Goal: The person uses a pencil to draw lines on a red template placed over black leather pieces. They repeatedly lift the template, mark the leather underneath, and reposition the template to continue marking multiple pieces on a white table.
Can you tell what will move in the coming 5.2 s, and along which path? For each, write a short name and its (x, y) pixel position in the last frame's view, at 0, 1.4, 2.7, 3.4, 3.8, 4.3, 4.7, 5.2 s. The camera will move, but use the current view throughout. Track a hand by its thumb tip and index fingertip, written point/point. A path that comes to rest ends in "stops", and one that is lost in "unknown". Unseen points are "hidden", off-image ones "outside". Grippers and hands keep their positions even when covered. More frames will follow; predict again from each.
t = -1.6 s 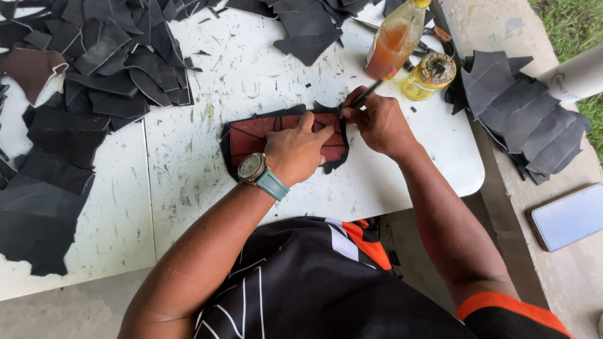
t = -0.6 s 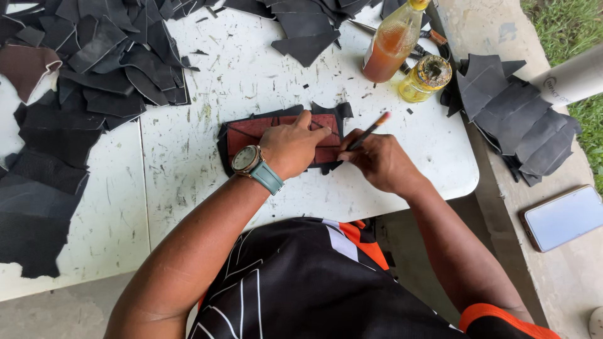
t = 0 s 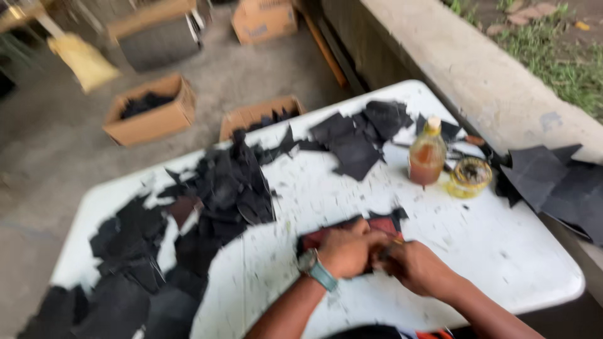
black pencil with eraser: (389, 249) (365, 281) (441, 249) (374, 223) (333, 264) (329, 261) (338, 258) (337, 260)
red template with black lines: (349, 235) (354, 268) (353, 268) (349, 273) (357, 258) stops
left hand: (377, 259)/(390, 242) (362, 268)/(386, 255) (344, 268)/(375, 262) (407, 288)/(393, 269) (424, 296)/(403, 273) (425, 292)/(403, 268) (424, 294)/(398, 253) (421, 291)/(394, 252)
right hand: (393, 266)/(390, 262) (351, 294)/(348, 287) (422, 271)/(420, 270) (357, 252)/(357, 250) (336, 287)/(339, 286) (324, 284)/(329, 279) (337, 284)/(349, 277) (336, 285)/(342, 278)

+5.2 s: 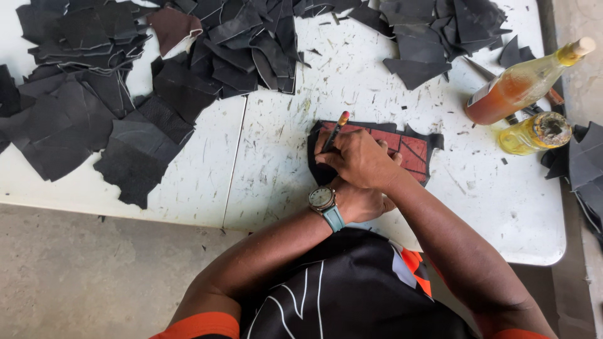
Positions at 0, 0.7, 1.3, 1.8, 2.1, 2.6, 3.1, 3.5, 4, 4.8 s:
black pencil with eraser: (334, 134) (340, 103) (436, 127) (465, 165) outside (582, 134) outside outside (592, 151) (349, 90)
red template with black lines: (377, 149) (379, 145) (373, 137) (353, 85) (379, 84) (379, 84) (379, 84) (379, 84) (379, 84) (315, 124)
black leather patchwork piece: (374, 154) (374, 154) (368, 166) (429, 194) (548, 184) (567, 136) outside outside outside outside
left hand: (397, 197)/(395, 152) (401, 199)/(386, 170) (340, 144)/(326, 114) (314, 86)/(305, 82) (345, 101)/(380, 105) (367, 75)/(401, 74) (398, 95)/(414, 79) (391, 130)/(407, 87) (346, 189)/(346, 159) (202, 154)/(159, 113)
right hand: (321, 159)/(330, 154) (322, 132)/(323, 127) (415, 170)/(444, 118) (449, 199)/(446, 169) (529, 193)/(518, 152) (514, 155)/(534, 124) (527, 167)/(551, 146) outside (571, 115)/(593, 107) (340, 120)/(371, 81)

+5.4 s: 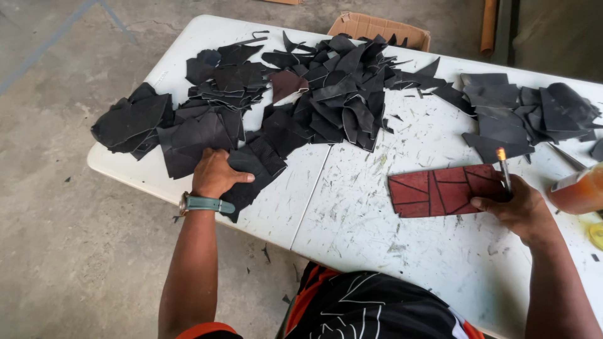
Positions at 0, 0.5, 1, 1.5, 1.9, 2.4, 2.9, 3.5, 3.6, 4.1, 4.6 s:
black pencil with eraser: (505, 171) (551, 225) (543, 185) outside outside hidden hidden (468, 169) (467, 173) outside outside
red template with black lines: (447, 190) (492, 246) (528, 252) (528, 252) (528, 252) (528, 252) (539, 269) (461, 229) (453, 229) (521, 184) (501, 187)
black leather patchwork piece: (247, 179) (315, 170) (496, 191) (438, 199) (420, 193) (431, 196) (435, 203) (448, 227) (448, 226) (534, 163) (529, 173)
small yellow glass jar: (596, 234) (596, 234) (596, 234) (596, 234) outside outside stops
left hand: (251, 176)/(224, 151) (293, 159)/(292, 140) (410, 194)/(419, 191) (380, 190)/(371, 162) (377, 182)/(364, 152) (382, 175)/(391, 165) (382, 171)/(390, 166) (402, 206)/(412, 188) (405, 205)/(416, 186) (440, 198)/(458, 176) (441, 203)/(451, 173)
right hand: (474, 204)/(496, 181) (531, 247)/(546, 226) (506, 201)/(480, 192) outside outside (581, 258)/outside (593, 275)/outside (439, 197)/(448, 168) (445, 211)/(456, 174) (552, 181)/(547, 182) (570, 208)/(563, 215)

